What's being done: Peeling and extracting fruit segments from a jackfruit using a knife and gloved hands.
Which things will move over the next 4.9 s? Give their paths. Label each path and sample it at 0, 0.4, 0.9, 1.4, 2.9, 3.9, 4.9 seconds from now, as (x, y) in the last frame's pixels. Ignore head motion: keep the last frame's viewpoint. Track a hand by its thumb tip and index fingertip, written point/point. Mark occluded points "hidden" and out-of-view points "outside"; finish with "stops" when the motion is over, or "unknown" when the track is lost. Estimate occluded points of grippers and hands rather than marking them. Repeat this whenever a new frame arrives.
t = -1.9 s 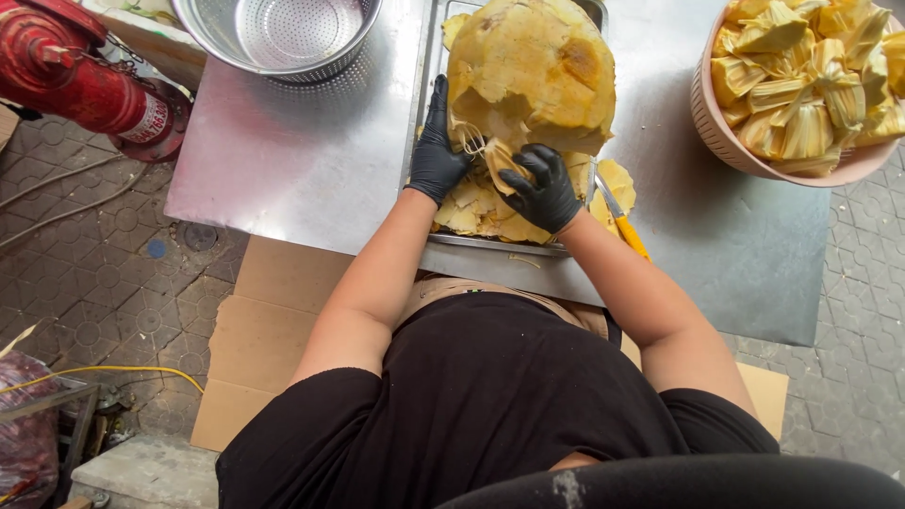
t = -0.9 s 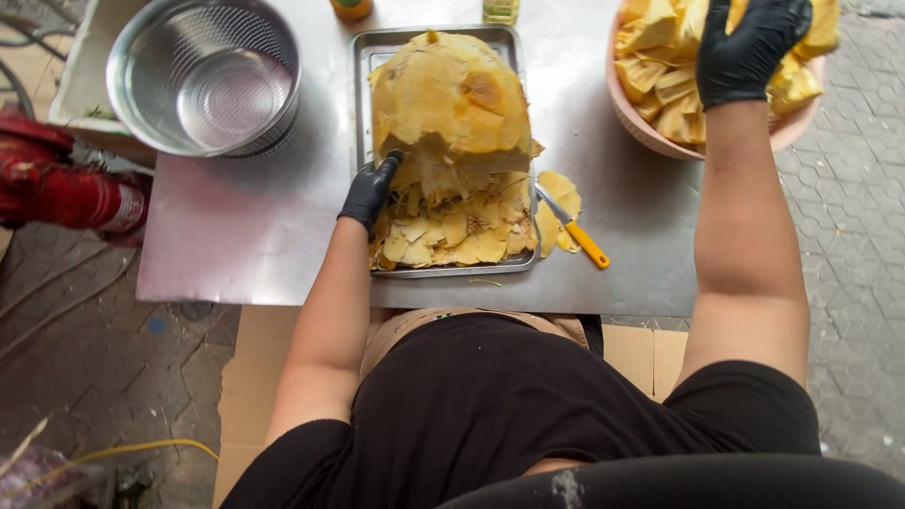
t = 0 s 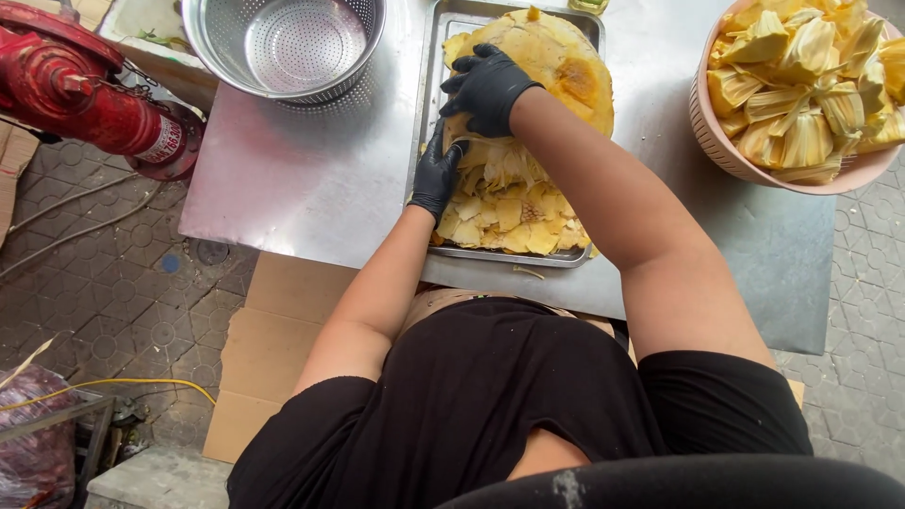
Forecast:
large peeled jackfruit: (530, 96) (530, 94) (535, 97) (535, 94) (573, 111) (607, 144) (606, 150)
yellow jackfruit segment: hidden hidden hidden hidden hidden (560, 130) (593, 134)
left hand: (462, 142)/(447, 118) (457, 130)/(445, 118) (451, 129)/(459, 131) (452, 141)/(459, 143) (559, 145)/(566, 90) (536, 148)/(574, 112) (554, 153)/(549, 121)
right hand: (475, 127)/(449, 114) (468, 123)/(448, 111) (469, 124)/(451, 107) (469, 122)/(454, 111) (556, 165)/(613, 47) (546, 179)/(592, 99) (597, 152)/(605, 110)

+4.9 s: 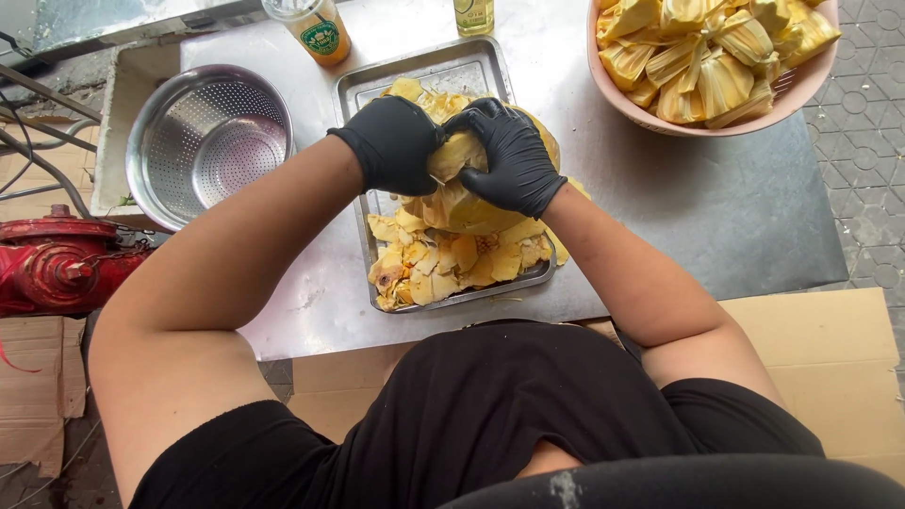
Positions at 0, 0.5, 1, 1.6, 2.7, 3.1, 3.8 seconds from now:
large peeled jackfruit: (474, 163) (469, 165) (464, 164) (444, 159) (434, 145) (436, 153) (421, 164)
yellow jackfruit segment: (454, 154) (443, 157) (448, 165) (443, 177) (432, 180) (398, 178) (376, 285)
left hand: (429, 185)/(416, 157) (414, 179)/(422, 145) (445, 221)/(432, 121) (440, 209)/(445, 147) (422, 226)/(408, 150) (393, 214)/(395, 163) (393, 306)/(366, 266)
right hand: (463, 169)/(450, 132) (470, 171)/(447, 134) (444, 193)/(445, 133) (453, 201)/(438, 159) (440, 206)/(431, 155) (448, 209)/(430, 174) (454, 217)/(423, 176)

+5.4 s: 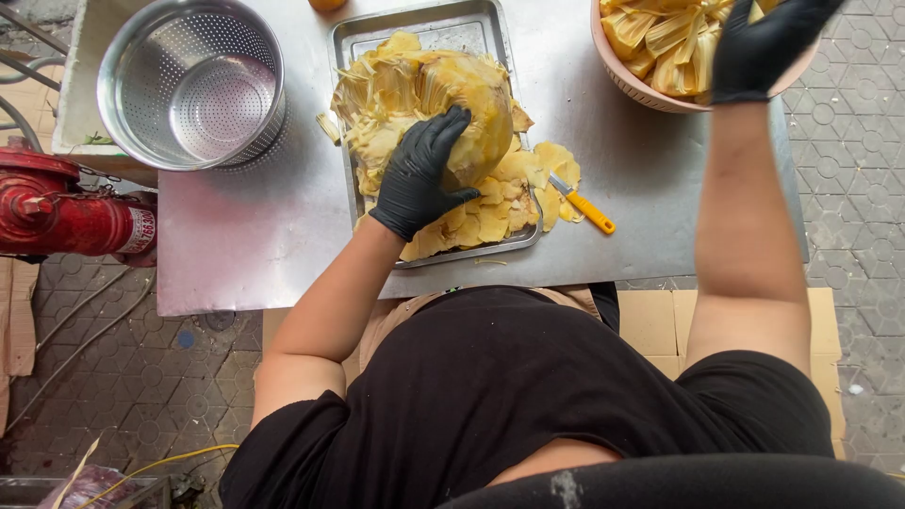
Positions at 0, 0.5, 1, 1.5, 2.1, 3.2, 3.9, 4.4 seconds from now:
large peeled jackfruit: (424, 120) (415, 112) (425, 112) (421, 108) (430, 110) (417, 97) (411, 97) (413, 87)
left hand: (478, 203)/(466, 117) (475, 182)/(457, 142) (464, 198)/(474, 151) (433, 189)/(462, 165) (456, 175)/(463, 166) (466, 176)/(448, 150) (438, 156)/(428, 109) (413, 142)/(432, 133)

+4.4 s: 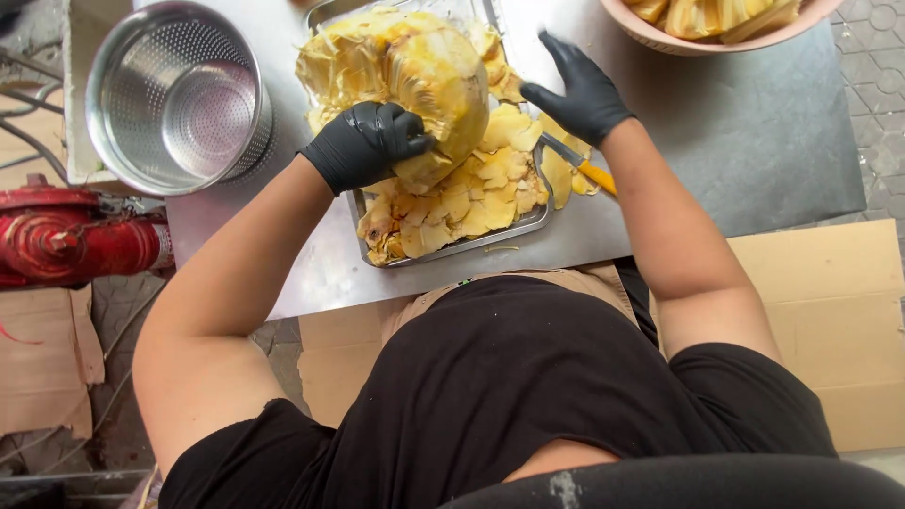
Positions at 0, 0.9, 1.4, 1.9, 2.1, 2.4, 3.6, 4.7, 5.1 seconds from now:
large peeled jackfruit: (399, 92) (414, 94) (412, 98) (408, 96) (407, 97) (407, 93) (411, 102) (375, 109) (364, 149)
knife with yellow handle: (581, 164) (613, 137) (523, 207) (492, 186) (493, 182) (478, 170) (467, 122) (470, 132) (466, 170)
left hand: (407, 149)/(425, 137) (413, 38)/(371, 17) (409, 107)/(372, 90) (406, 103)/(371, 88) stops
right hand: (520, 99)/(542, 42) (608, 164)/(612, 145) (533, 220)/(520, 219) (493, 186)/(477, 203) (493, 182)/(480, 201) (476, 165)/(463, 183) (465, 118)/(466, 147) (463, 130)/(473, 150) (462, 178)/(477, 170)

